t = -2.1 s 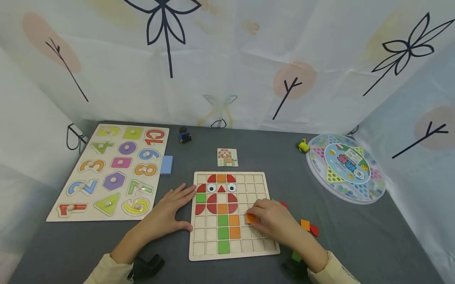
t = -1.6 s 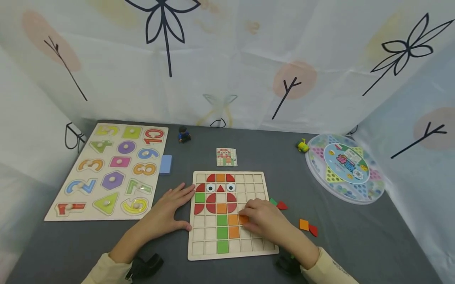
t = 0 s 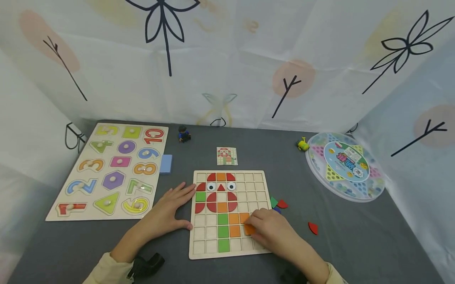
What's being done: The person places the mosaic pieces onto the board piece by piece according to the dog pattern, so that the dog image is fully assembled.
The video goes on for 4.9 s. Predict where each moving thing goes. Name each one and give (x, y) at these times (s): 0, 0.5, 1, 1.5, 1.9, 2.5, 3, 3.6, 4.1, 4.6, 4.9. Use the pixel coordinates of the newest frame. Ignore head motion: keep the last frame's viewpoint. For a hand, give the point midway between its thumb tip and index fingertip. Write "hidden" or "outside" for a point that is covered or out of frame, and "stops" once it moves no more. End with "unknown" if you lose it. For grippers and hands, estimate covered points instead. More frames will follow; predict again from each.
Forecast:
dark green quarter-circle tile: (274, 202) (274, 202) (274, 202) (273, 198) (275, 195) (276, 194) (275, 193) (275, 196) (257, 216) stops
right hand: (244, 231) (241, 233) (270, 204) (270, 199) (271, 195) (270, 195) (268, 195) (266, 197) (251, 218) (248, 220) (268, 209)

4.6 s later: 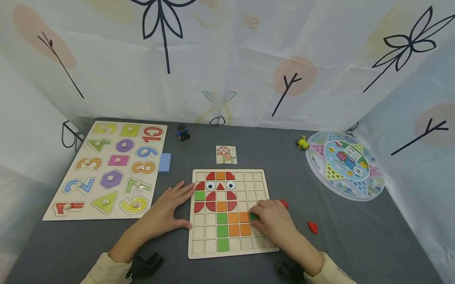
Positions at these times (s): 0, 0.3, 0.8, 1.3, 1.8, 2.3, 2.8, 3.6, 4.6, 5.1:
light green square tile: (280, 233) (280, 233) (280, 233) (281, 233) (285, 231) (258, 228) stops
light green square tile: (278, 222) (278, 222) (278, 222) (278, 222) (278, 222) hidden hidden (280, 222) (258, 242) (258, 242)
right hand: (247, 219) (268, 208) (283, 225) (277, 239) (277, 236) (253, 233) (256, 230) (275, 225) (251, 247) (271, 217)

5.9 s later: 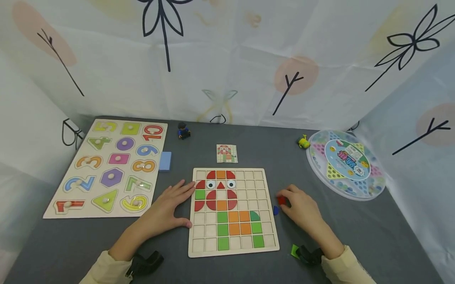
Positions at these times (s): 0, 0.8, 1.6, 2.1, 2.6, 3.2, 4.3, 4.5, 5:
red quarter-circle tile: (282, 200) (280, 198) (246, 186) (241, 184) stops
right hand: (275, 203) (274, 199) (241, 189) (235, 185) (235, 185) (270, 194) (300, 228) (290, 247) (292, 258)

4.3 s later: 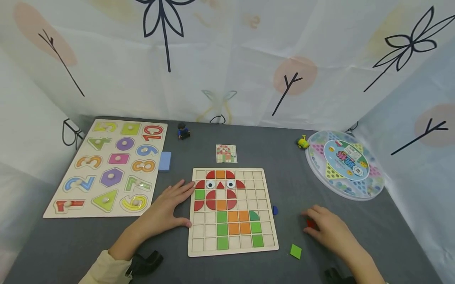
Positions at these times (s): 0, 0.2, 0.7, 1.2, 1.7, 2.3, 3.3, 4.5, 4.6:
light green square tile: (296, 252) (296, 252) (297, 252) (267, 210) (241, 194) stops
red quarter-circle tile: (311, 225) (311, 225) (311, 225) (311, 225) (311, 225) hidden (283, 214) (242, 204) (242, 204)
right hand: (299, 228) (289, 247) (291, 258) (263, 214) (237, 195) (294, 212) (278, 218) (246, 203) (258, 201)

